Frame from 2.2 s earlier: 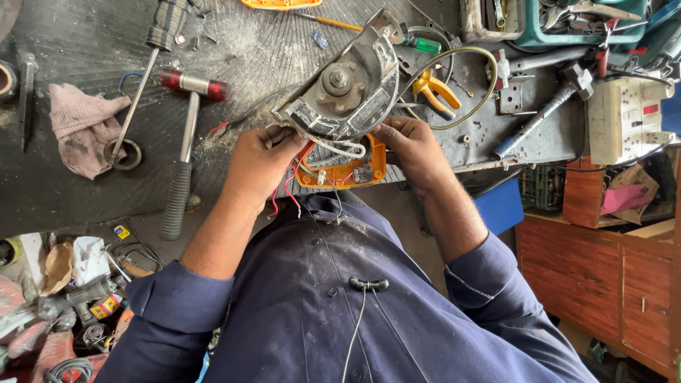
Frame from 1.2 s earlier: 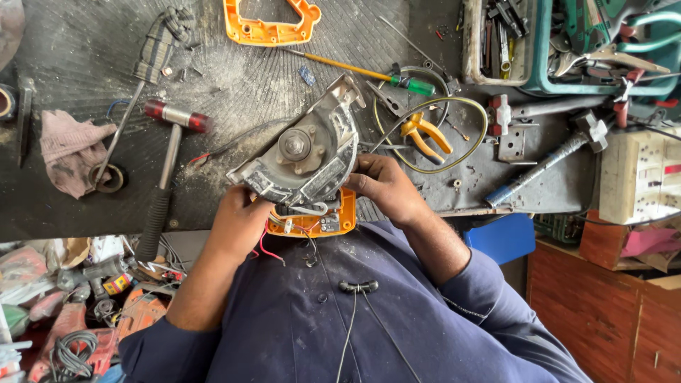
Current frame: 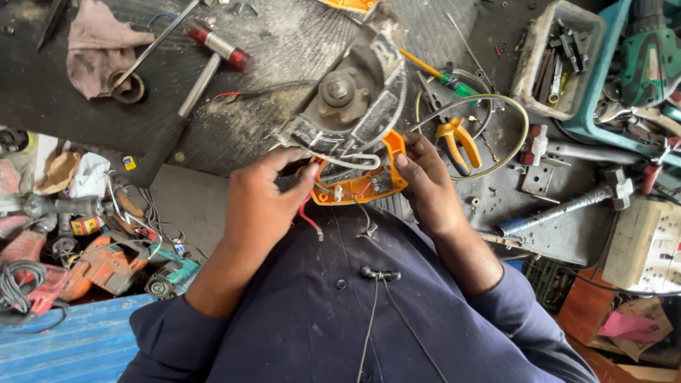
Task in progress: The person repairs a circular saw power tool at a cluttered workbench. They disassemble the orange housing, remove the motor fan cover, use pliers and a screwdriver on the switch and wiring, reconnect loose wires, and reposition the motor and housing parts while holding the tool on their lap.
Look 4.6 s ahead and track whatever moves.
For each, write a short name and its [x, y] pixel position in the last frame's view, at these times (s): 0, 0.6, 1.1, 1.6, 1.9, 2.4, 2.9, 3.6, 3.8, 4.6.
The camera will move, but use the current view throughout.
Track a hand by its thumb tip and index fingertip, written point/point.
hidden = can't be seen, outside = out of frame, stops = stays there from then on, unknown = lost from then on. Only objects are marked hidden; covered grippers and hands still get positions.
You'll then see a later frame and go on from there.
circular saw with orange handle: [347, 117] [343, 121] [331, 128] [336, 123] [341, 123] [343, 121] [342, 121] [347, 119] stops
small yellow screwdriver: hidden [282, 124] [282, 124] [282, 124] [282, 124] [282, 124] [282, 124] [282, 124] [282, 124] [183, 127]
left hand: [313, 166]/[305, 153] [294, 188]/[294, 171] [268, 195]/[270, 173] [282, 200]/[286, 172] [302, 206]/[302, 165] [304, 210]/[312, 161] [298, 212]/[314, 162] [217, 132]/[218, 120] [232, 128]/[234, 113] [222, 149]/[214, 139]
right hand: [402, 158]/[389, 137] [383, 188]/[359, 157] [375, 203]/[330, 167] [362, 180]/[328, 159] [353, 180]/[326, 165] [358, 181]/[329, 165] [356, 182]/[326, 157] [422, 180]/[423, 172] [387, 201]/[391, 185] [368, 220]/[338, 173]

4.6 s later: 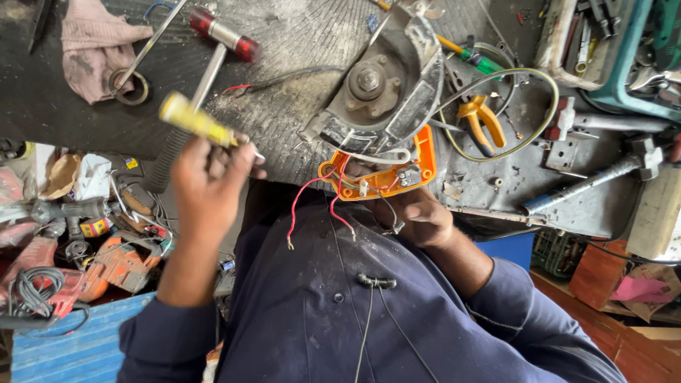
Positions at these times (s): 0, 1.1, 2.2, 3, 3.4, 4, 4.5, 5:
small yellow screwdriver: [206, 128] [311, 196] [312, 203] [311, 206] [322, 208] [302, 200] stops
left hand: [249, 149]/[241, 139] [327, 183]/[326, 162] [341, 182]/[329, 173] [335, 189]/[331, 178] [335, 191]/[338, 172] [338, 180]/[329, 165] [337, 186]/[330, 167] [338, 185]/[325, 170]
right hand: [407, 212]/[368, 163] [365, 186]/[358, 158] stops

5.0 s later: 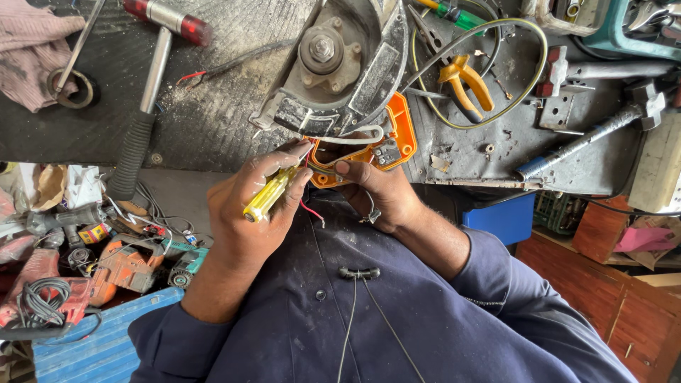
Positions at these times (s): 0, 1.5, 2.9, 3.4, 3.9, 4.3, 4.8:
circular saw with orange handle: [336, 85] [338, 87] [318, 83] [347, 77] [344, 84] [335, 89] [330, 95]
small yellow screwdriver: [275, 188] [277, 172] [270, 173] [296, 191] [304, 191] [304, 197] [311, 195]
left hand: [309, 171]/[292, 156] [311, 156]/[296, 143] [303, 160]/[290, 143] [321, 168]/[316, 152] [325, 165]/[321, 152] [324, 168]/[322, 156] [327, 169]/[325, 158]
right hand: [343, 166]/[333, 141] [345, 166]/[331, 140] [337, 174]/[335, 161] [349, 166]/[338, 140] [349, 164]/[339, 135] [349, 165]/[336, 144] [345, 170]/[333, 144]

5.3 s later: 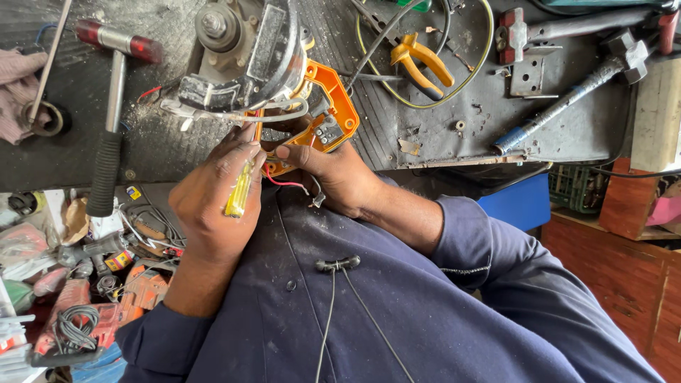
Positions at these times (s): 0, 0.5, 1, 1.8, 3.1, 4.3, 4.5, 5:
circular saw with orange handle: [251, 66] [253, 74] [250, 77] [246, 75] [268, 68] [260, 80] [258, 80] [275, 85]
small yellow screwdriver: [243, 183] [238, 190] [242, 186] [263, 184] [212, 195] [189, 195] [193, 194] [187, 207]
left hand: [261, 155]/[253, 142] [260, 160]/[257, 142] [264, 155]/[258, 136] [270, 150]/[265, 133] [225, 166]/[221, 149] [214, 157]/[203, 144] [214, 154]/[208, 143] [200, 177]/[202, 163]
right hand: [284, 151]/[272, 127] [288, 154]/[276, 129] [285, 155]/[275, 124] [286, 155]/[276, 138] [268, 159]/[256, 125] [260, 164]/[246, 129] [261, 161]/[249, 131] [264, 168]/[247, 138]

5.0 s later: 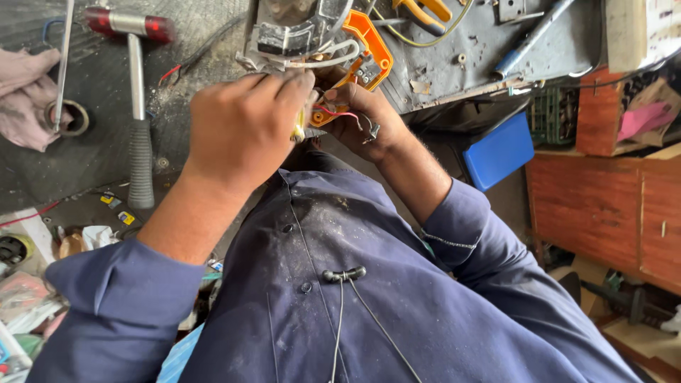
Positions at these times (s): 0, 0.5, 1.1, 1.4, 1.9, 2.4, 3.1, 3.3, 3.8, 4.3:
circular saw with orange handle: [309, 34] [308, 25] [308, 25] [308, 25] [308, 25] [308, 25] [310, 21] [312, 11] outside outside
small yellow screwdriver: [299, 123] [222, 224] [335, 168] [342, 125] [247, 151] [320, 157] [302, 136] [312, 133] [182, 126] [278, 97]
left hand: [310, 92]/[309, 79] [238, 199]/[238, 203] [349, 141]/[352, 101] [360, 94]/[356, 65] [285, 115]/[273, 117] [358, 122]/[349, 100] [335, 87]/[325, 78] [340, 85]/[330, 67] [218, 84]/[220, 103] [252, 73]/[237, 65]
right hand: [336, 95]/[311, 75] [391, 104]/[361, 100] [410, 66]/[416, 56] [415, 38]/[415, 13] [419, 21]/[407, 4] outside outside [420, 9]/outside outside outside/[377, 3]

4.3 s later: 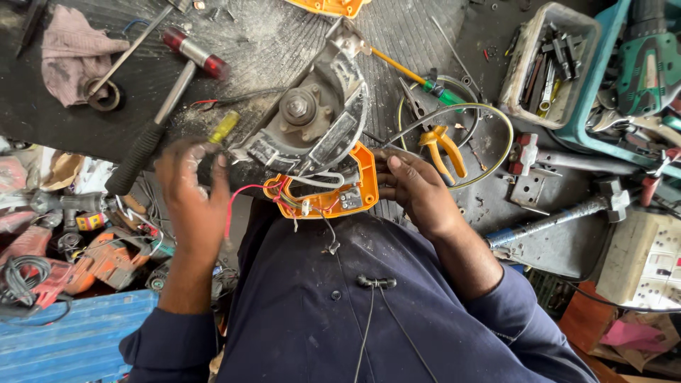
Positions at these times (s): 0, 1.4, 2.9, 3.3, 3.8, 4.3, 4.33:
circular saw with orange handle: [314, 132] [314, 132] [314, 132] [296, 141] [288, 141] stops
long screwdriver with striped grey handle: [161, 18] [161, 18] outside outside [147, 274] [131, 268] [132, 266]
left hand: [222, 160]/[210, 150] [231, 184]/[235, 173] outside outside [93, 329]/[82, 240] [96, 308]/[67, 249] [95, 308]/[66, 250]
right hand: [392, 160]/[368, 153] [384, 179]/[370, 174] [256, 259]/[272, 213] [279, 241]/[286, 213] [281, 230]/[291, 204] stops

